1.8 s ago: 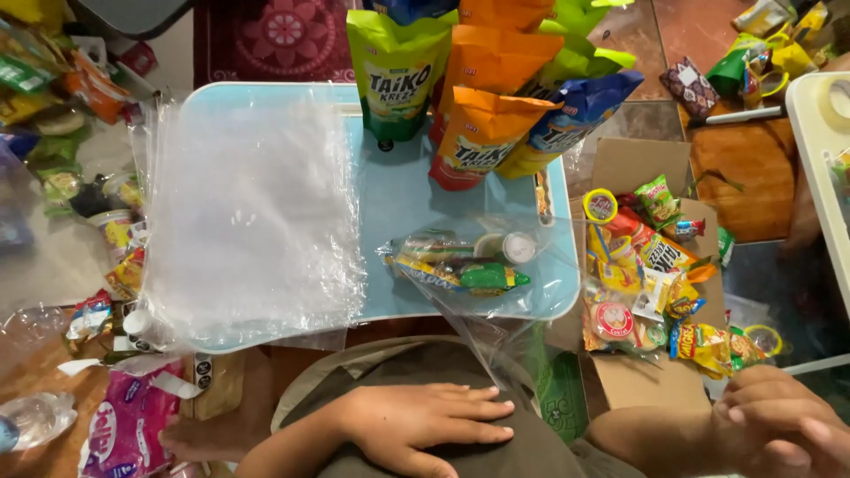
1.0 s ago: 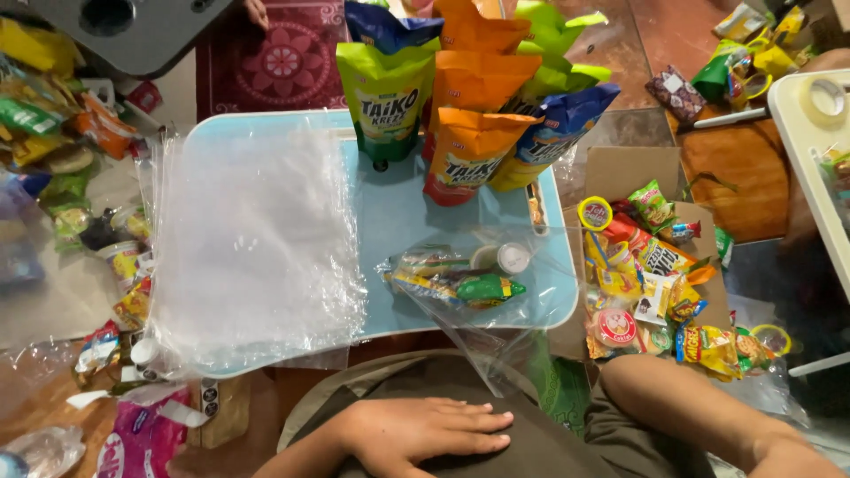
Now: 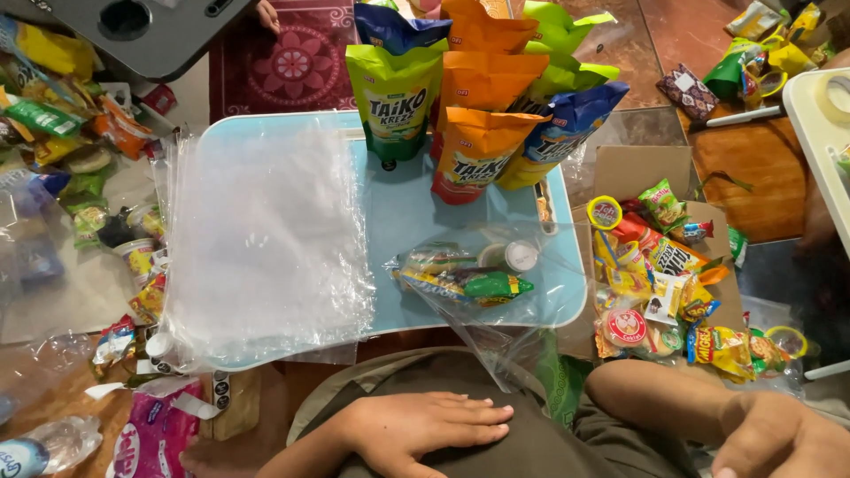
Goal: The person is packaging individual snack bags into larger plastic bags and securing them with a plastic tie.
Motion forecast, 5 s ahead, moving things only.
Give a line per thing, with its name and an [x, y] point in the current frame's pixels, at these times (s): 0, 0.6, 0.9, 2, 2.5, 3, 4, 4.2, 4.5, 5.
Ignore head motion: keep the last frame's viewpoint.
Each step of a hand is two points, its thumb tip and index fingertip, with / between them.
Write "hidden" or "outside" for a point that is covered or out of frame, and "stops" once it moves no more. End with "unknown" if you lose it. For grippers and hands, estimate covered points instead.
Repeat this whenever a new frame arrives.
thin green plastic tie: [721, 177] [721, 177] [721, 177] [721, 177] [722, 171] [714, 170] [326, 382] [378, 375] stops
left hand: outside/[502, 430] outside/[499, 433] outside/[505, 437] outside/[522, 437] outside/[528, 434] outside/[519, 430] [234, 419]/[243, 387] [213, 443]/[187, 394] [238, 408]/[217, 356] [273, 372]/[259, 319]
right hand: outside outside outside [700, 263]/[724, 250] [699, 265]/[710, 254] [724, 255]/[727, 252] [569, 382]/[559, 370] [665, 294]/[669, 276] [692, 265]/[699, 269] [692, 276]/[687, 278]

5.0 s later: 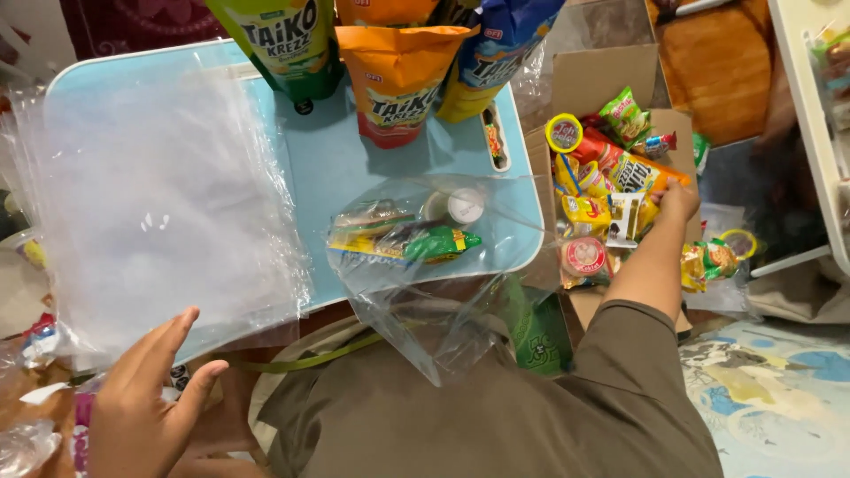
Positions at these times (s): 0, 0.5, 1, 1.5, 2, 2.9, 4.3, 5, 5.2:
orange and red Taiko snack pouch: [632, 169] [648, 177] [429, 367] [261, 422] outside [191, 431] [193, 452] [199, 455] [200, 455]
left hand: [220, 367]/[189, 316] [277, 372]/[252, 307] [434, 416]/[449, 322] [330, 395]/[319, 354] [149, 477]/[179, 456] outside/[19, 431] outside outside outside
right hand: [674, 178]/[670, 180] [702, 211]/[710, 202] [518, 333]/[525, 332] [380, 439]/[375, 407] [309, 459]/[273, 465] [251, 475]/[185, 368] outside/[186, 387] outside/[172, 408] outside/[168, 410]

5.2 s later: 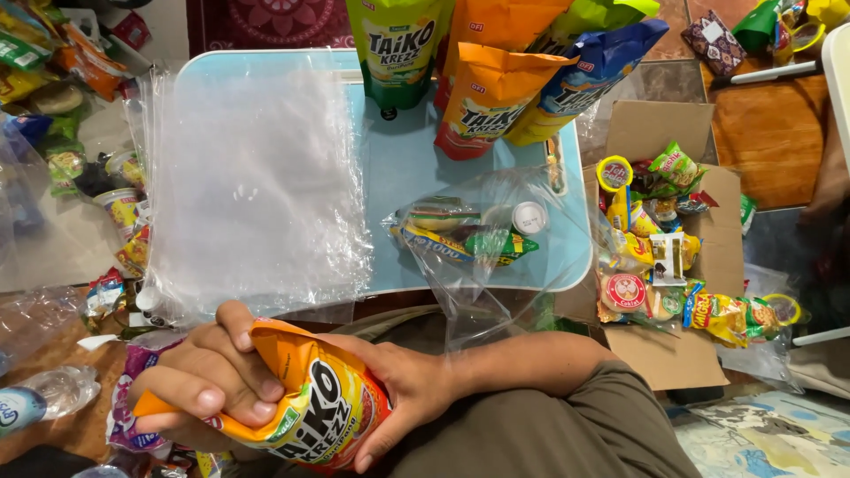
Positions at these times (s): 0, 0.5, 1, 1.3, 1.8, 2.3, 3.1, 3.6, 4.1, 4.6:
orange and red Taiko snack pouch: [303, 401] [301, 398] [414, 323] [777, 293] [599, 154] [506, 224] [501, 224] [477, 225] [487, 239] [468, 240]
clear plastic bag with small snacks: [478, 239] [478, 239] [478, 239] [478, 239] [494, 260] [475, 198] [463, 216] [479, 217] [482, 235] [475, 232]
left hand: [129, 433]/[212, 403] [162, 421]/[194, 411] [225, 370]/[210, 221] [476, 309]/[507, 300] [423, 250]/[433, 247] [420, 228]/[400, 221] [403, 226]/[394, 234] [406, 230]/[407, 231] [438, 231]/[436, 238] [445, 213]/[421, 227]
right hand: [372, 468]/[301, 347] [371, 454]/[312, 344] [439, 405]/[410, 353] outside/[836, 231] [563, 225]/[557, 195] [579, 220]/[573, 199] [562, 221]/[550, 187] [536, 219]/[532, 196] [503, 262]/[483, 205] [482, 224]/[485, 201]

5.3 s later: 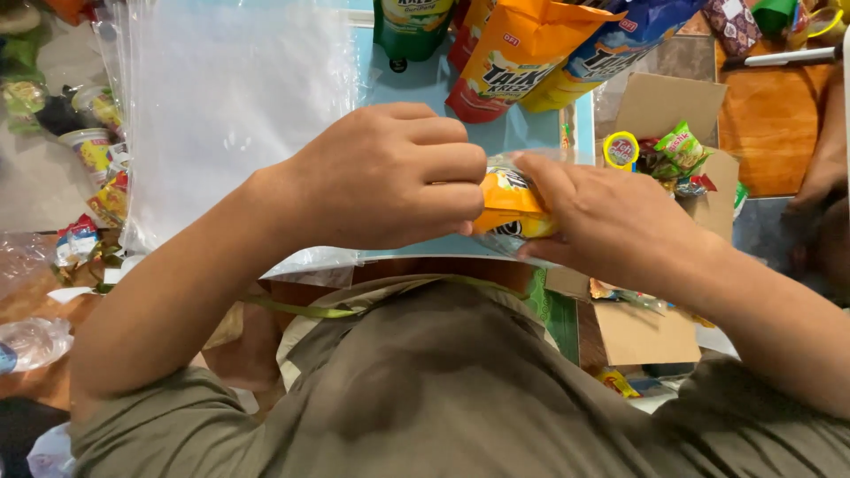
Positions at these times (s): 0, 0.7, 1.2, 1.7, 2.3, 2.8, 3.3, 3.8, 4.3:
orange and red Taiko snack pouch: [510, 202] [489, 202] [488, 198] [487, 193] [505, 157] [490, 167] stops
clear plastic bag with small snacks: [507, 212] [505, 217] [500, 242] [500, 204] [502, 168] [497, 169] stops
left hand: [470, 211]/[450, 195] [478, 214]/[508, 166] [513, 222]/[542, 190] [473, 149]/[505, 142] [420, 135]/[470, 124] [437, 235]/[469, 102] [430, 202]/[438, 120] [434, 202]/[429, 114] [424, 181]/[427, 140]
right hand: [533, 250]/[523, 160] [544, 190]/[541, 173] [517, 209]/[530, 217] [552, 215]/[523, 178] [616, 167]/[612, 162] [613, 187]/[577, 169] [646, 234]/[740, 121] [523, 214]/[597, 109] [562, 235]/[635, 92]

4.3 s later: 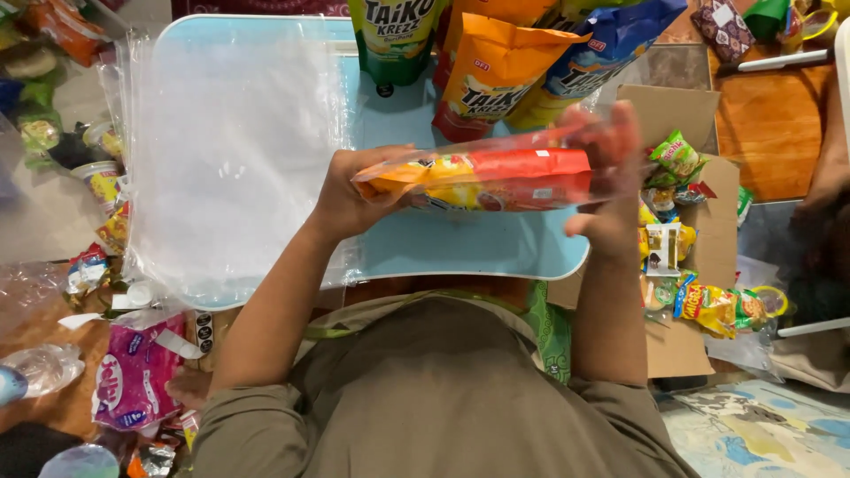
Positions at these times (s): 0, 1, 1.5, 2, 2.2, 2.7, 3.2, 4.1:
orange and red Taiko snack pouch: [478, 181] [465, 189] [450, 185] [488, 182] [488, 186] [406, 169] [582, 174] [483, 185]
clear plastic bag with small snacks: [485, 178] [467, 187] [455, 192] [494, 182] [491, 187] [623, 147] [586, 148] [489, 198]
left hand: [418, 195]/[419, 156] [431, 217]/[433, 150] [430, 215]/[426, 119] [407, 216]/[415, 146] [384, 266]/[371, 127] [630, 259]/[586, 209] [619, 269]/[517, 217] [421, 238]/[425, 158]
right hand: [556, 242]/[619, 101] [537, 183]/[512, 171] [483, 187]/[482, 175] [589, 244]/[616, 157] [590, 213]/[607, 196] [637, 187]/[635, 175] [644, 182]/[645, 172] [571, 251]/[577, 219]

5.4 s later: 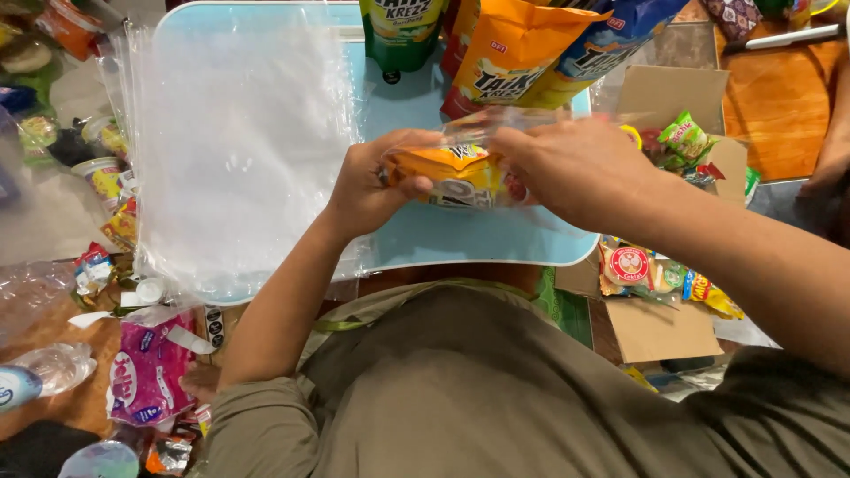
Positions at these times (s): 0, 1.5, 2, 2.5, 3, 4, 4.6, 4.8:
orange and red Taiko snack pouch: [467, 177] [396, 142] [543, 101] [494, 167] [503, 170] [578, 157] [513, 161] [513, 160]
clear plastic bag with small snacks: [473, 177] [423, 124] [507, 103] [495, 175] [503, 174] [568, 148] [522, 173] [522, 174]
left hand: [436, 184]/[441, 139] [676, 189]/[627, 155] [626, 254]/[640, 168] [410, 199]/[392, 160] [417, 186]/[415, 167] [420, 197]/[424, 186] [408, 194]/[404, 171] [399, 194]/[403, 173]
right hand: [522, 171]/[510, 157] [631, 155]/[630, 136] [649, 162]/[625, 149] [634, 166]/[608, 157] [547, 185]/[546, 175] [455, 178]/[437, 198] outside [846, 441]/outside

